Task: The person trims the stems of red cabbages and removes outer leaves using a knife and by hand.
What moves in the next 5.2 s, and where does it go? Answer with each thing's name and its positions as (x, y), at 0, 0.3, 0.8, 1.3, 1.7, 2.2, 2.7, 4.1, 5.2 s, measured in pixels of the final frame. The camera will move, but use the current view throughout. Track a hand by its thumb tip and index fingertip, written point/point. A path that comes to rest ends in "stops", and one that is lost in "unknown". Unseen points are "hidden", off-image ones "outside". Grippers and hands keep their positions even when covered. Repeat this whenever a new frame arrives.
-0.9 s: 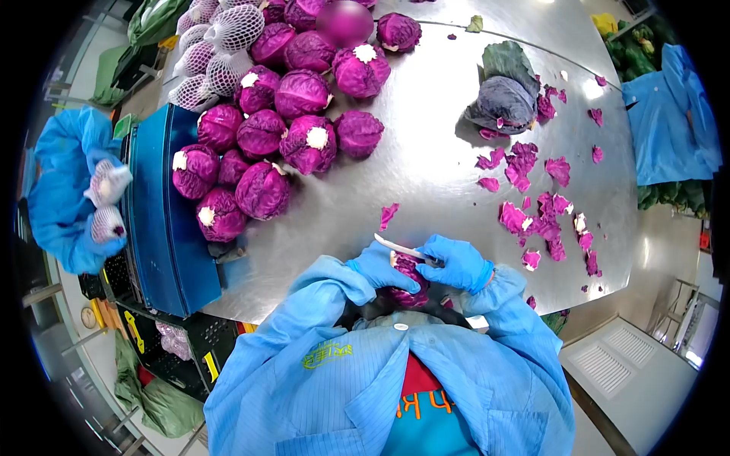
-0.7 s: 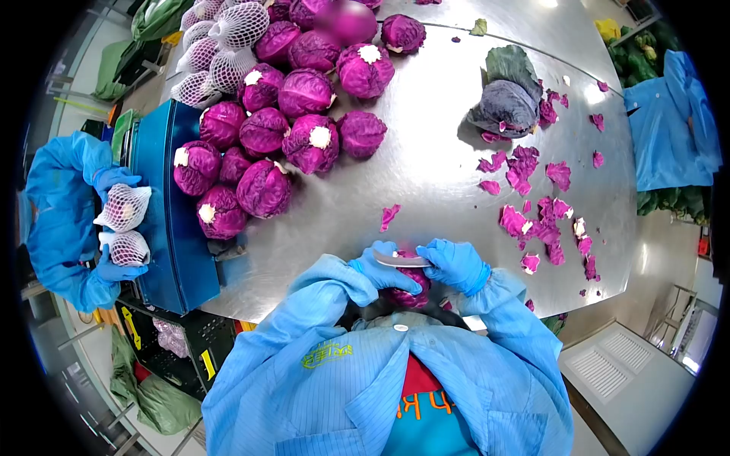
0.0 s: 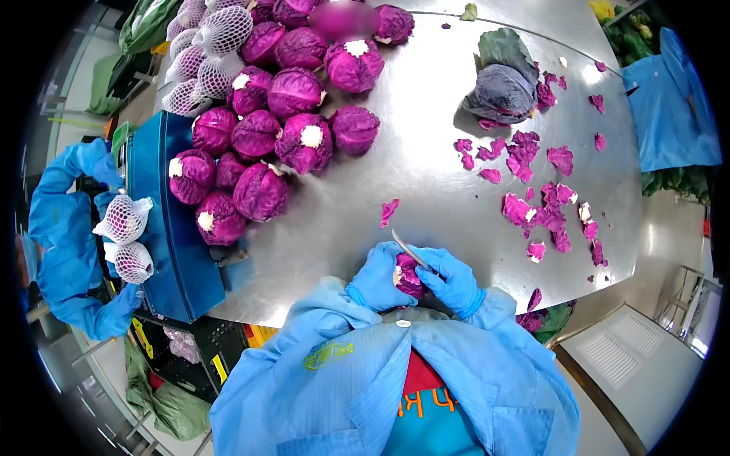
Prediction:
red cabbage: (408, 276) (411, 279) (407, 283) (411, 281) (390, 270) (374, 281) (380, 286) (419, 233) (409, 236)
small knife: (413, 254) (419, 258) (419, 254) (528, 167) (442, 236) (435, 229) (397, 253) (471, 206) (451, 220)
left hand: (414, 300)/(408, 252) (412, 302)/(407, 255) (410, 302)/(407, 258) (412, 298)/(410, 256) (380, 282)/(393, 245) (349, 292)/(389, 257) (360, 266)/(396, 246) (431, 261)/(418, 216) (392, 235)/(411, 222)
right hand: (419, 275)/(414, 253) (428, 272)/(423, 254) (421, 278)/(419, 267) (495, 190)/(496, 179) (432, 262)/(426, 246) (423, 256)/(416, 239) (410, 283)/(404, 267) (445, 236)/(451, 222) (432, 252)/(444, 195)

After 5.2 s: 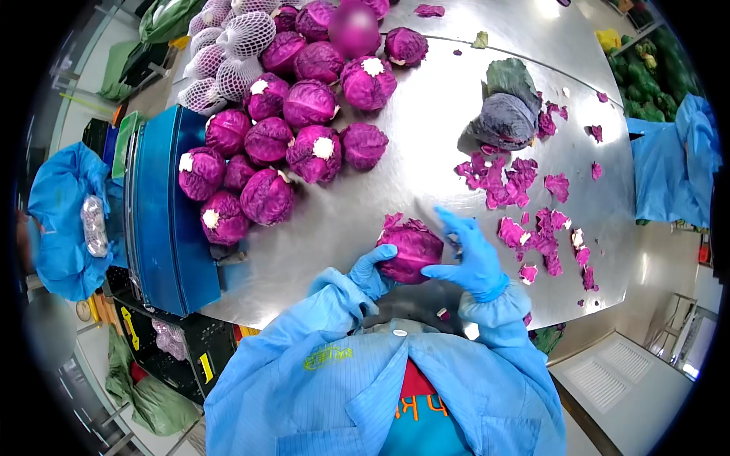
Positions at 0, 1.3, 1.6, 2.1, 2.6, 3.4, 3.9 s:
small knife: (449, 237) (450, 232) (433, 227) (460, 246) (447, 237) (451, 250) (502, 226)
left hand: (393, 248)/(410, 237) (406, 265)/(416, 236) (406, 262)/(416, 240) (411, 258)/(412, 234) (404, 261)/(410, 235) (413, 263)/(414, 236) (412, 263)/(410, 236)
right hand: (430, 266)/(445, 213) (428, 257)/(433, 230) (433, 249)/(434, 227) (443, 242)/(446, 229) (429, 245)/(432, 230) (436, 252)/(441, 244) (465, 234)/(473, 228)

